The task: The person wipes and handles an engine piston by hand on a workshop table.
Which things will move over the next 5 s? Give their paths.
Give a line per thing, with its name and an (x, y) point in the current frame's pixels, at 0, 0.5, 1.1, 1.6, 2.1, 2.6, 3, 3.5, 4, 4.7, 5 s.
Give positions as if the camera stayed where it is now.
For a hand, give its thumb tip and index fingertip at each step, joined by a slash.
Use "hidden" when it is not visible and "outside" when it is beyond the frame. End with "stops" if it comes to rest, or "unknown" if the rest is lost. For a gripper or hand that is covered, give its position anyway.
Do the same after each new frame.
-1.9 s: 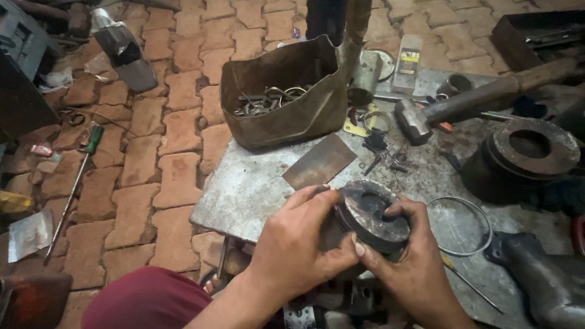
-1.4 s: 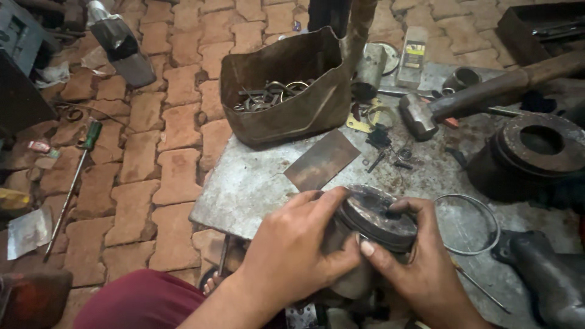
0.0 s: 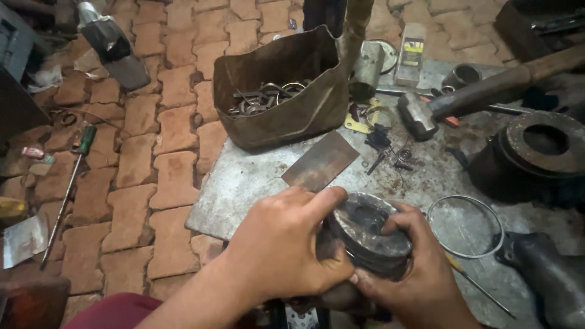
dark engine piston: (366, 243) (368, 245) (367, 240) (368, 225) (359, 239) (357, 245) (352, 254) (330, 262) (335, 259) (329, 257) (328, 256)
left hand: (342, 255)/(341, 197) (345, 250)/(343, 192) (343, 244)/(334, 192) (346, 249)/(334, 207) (329, 259)/(340, 214) (318, 239)/(318, 216) (324, 222)/(327, 201) (316, 280)/(342, 209) (310, 269)/(332, 217) (310, 270)/(313, 244) (306, 270)/(309, 247)
right hand: (357, 272)/(381, 228) (369, 268)/(388, 217) (358, 267)/(393, 189) (349, 262)/(399, 186) (325, 279)/(377, 190) (322, 286)/(368, 200) (318, 294)/(359, 215) (314, 299)/(344, 227) (316, 298)/(347, 222) (313, 307)/(336, 228) (319, 297)/(336, 228)

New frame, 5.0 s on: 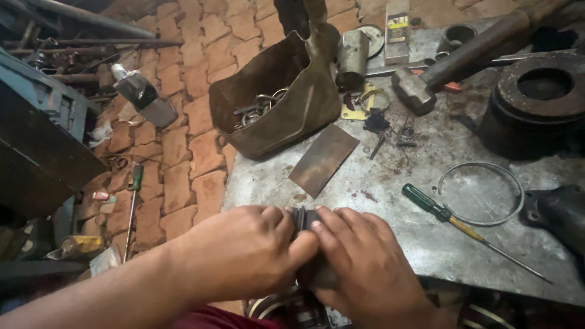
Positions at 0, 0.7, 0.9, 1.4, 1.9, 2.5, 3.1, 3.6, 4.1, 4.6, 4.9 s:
dark engine piston: (311, 250) (321, 257) (321, 256) (330, 241) (330, 244) (333, 253) (331, 251) (349, 230) (351, 237) (349, 238) (346, 245)
left hand: (287, 266)/(285, 244) (309, 232)/(308, 211) (314, 221)/(309, 196) (322, 286)/(316, 188) (325, 240)/(317, 198) (328, 234)/(315, 207) (331, 215)/(304, 198) (318, 227)/(325, 178) (343, 274)/(327, 182) (340, 282)/(325, 177) (339, 293)/(338, 184)
right hand: (316, 291)/(315, 223) (323, 287)/(331, 219) (332, 286)/(336, 218) (333, 280)/(350, 212) (335, 283)/(344, 213) (335, 281)/(351, 211) (335, 283)/(352, 221) (343, 276)/(375, 201) (356, 277)/(381, 203) (351, 283)/(376, 209) (341, 288)/(376, 211)

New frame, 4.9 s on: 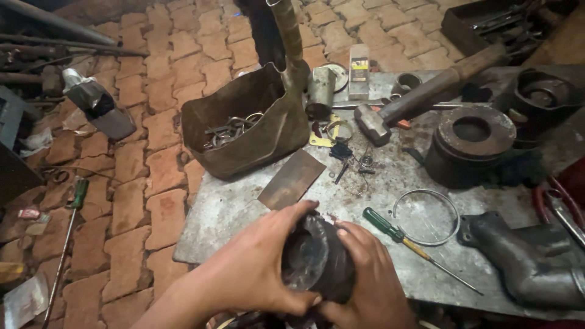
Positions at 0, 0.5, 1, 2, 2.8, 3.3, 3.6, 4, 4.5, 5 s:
dark engine piston: (317, 259) (315, 264) (320, 268) (319, 259) (300, 261) (307, 265) (299, 267) (297, 263) (317, 260) (343, 264)
left hand: (311, 304)/(312, 202) (325, 302)/(298, 204) (325, 300)/(320, 209) (301, 287)/(311, 227) (296, 297)/(302, 223) (304, 287)/(295, 241) (285, 263)/(277, 223) (297, 298)/(279, 215) (315, 304)/(307, 204) (338, 315)/(338, 223)
right hand: (310, 302)/(344, 228) (307, 297)/(343, 235) (316, 305)/(348, 228) (309, 290)/(329, 220) (305, 303)/(313, 231) (308, 307)/(312, 236) (305, 304)/(310, 239) (303, 296)/(316, 238) (317, 298)/(357, 234) (332, 309)/(369, 227)

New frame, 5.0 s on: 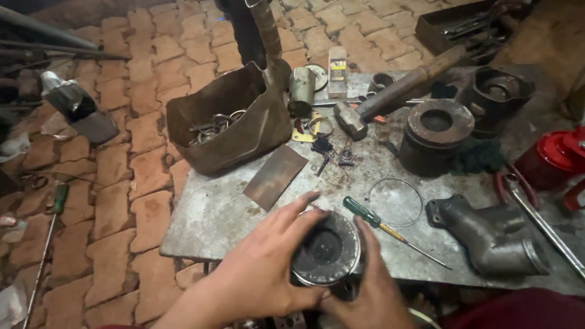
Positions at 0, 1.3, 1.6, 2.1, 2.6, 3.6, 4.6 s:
dark engine piston: (326, 249) (321, 256) (316, 250) (313, 252) (312, 252) (313, 252) (320, 257)
open metal piston ring: (326, 253) (321, 261) (316, 254) (313, 256) (313, 257) (313, 258) (320, 263)
left hand: (322, 294)/(320, 211) (331, 301)/(294, 215) (318, 289)/(284, 204) (318, 291)/(274, 217) (315, 292)/(278, 223) (315, 293)/(288, 238) (319, 305)/(286, 233)
right hand: (317, 293)/(350, 217) (340, 301)/(345, 223) (337, 290)/(346, 224) (331, 293)/(342, 231) (331, 290)/(341, 233) (333, 284)/(342, 236) (336, 301)/(348, 239)

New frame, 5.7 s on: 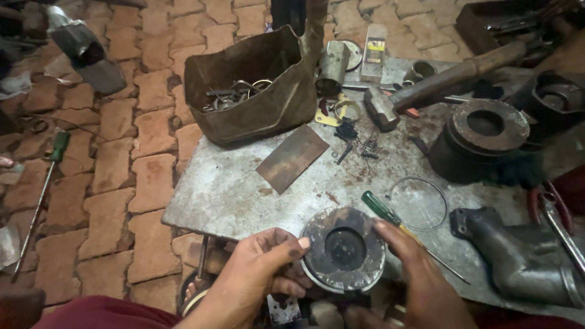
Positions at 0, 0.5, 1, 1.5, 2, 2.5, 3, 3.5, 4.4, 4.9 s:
open metal piston ring: (343, 257) (340, 253) (340, 254) (338, 254) (336, 252) (339, 252) (340, 251) (339, 247) (336, 247) (336, 239)
left hand: (300, 242)/(300, 251) (306, 246)/(298, 239) (308, 249)/(300, 239) (307, 252)/(298, 241) (306, 247)/(297, 238) (309, 249)/(298, 236) (311, 246)/(299, 234) (309, 246)/(297, 231) (311, 229)/(307, 212) (308, 225)/(309, 212)
right hand: (350, 307)/(379, 221) (362, 285)/(378, 241) (357, 285)/(382, 261) (361, 292)/(385, 259) (358, 289)/(379, 259) (357, 287)/(379, 265) (364, 289)/(389, 252) (367, 283)/(387, 238) (360, 278)/(389, 250) (365, 277)/(381, 244)

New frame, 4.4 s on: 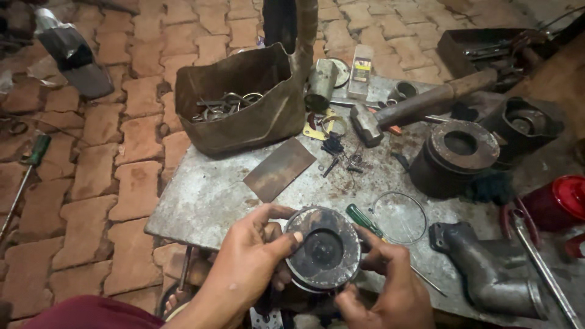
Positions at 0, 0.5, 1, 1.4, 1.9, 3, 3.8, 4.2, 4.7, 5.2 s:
dark engine piston: (322, 249) (324, 247) (327, 247) (323, 245) (317, 237) (336, 263) (327, 269) (322, 268) (321, 270) (317, 272)
open metal piston ring: (323, 253) (323, 245) (397, 219) (388, 207) stops
left hand: (301, 234)/(297, 217) (298, 230)/(299, 218) (321, 245)/(296, 194) (332, 299)/(306, 200) (323, 252)/(297, 187) (290, 258)/(321, 227) (304, 267)/(295, 230) (301, 260)/(295, 224) (312, 275)/(290, 225) (303, 263)/(286, 222)
right hand: (346, 283)/(374, 257) (351, 282)/(367, 250) (412, 243)/(419, 231) (384, 253)/(394, 213) (307, 281)/(349, 203) (380, 267)/(345, 244) (348, 270)/(354, 234) (353, 265)/(350, 236) (334, 270)/(350, 228) (328, 264)/(351, 224)

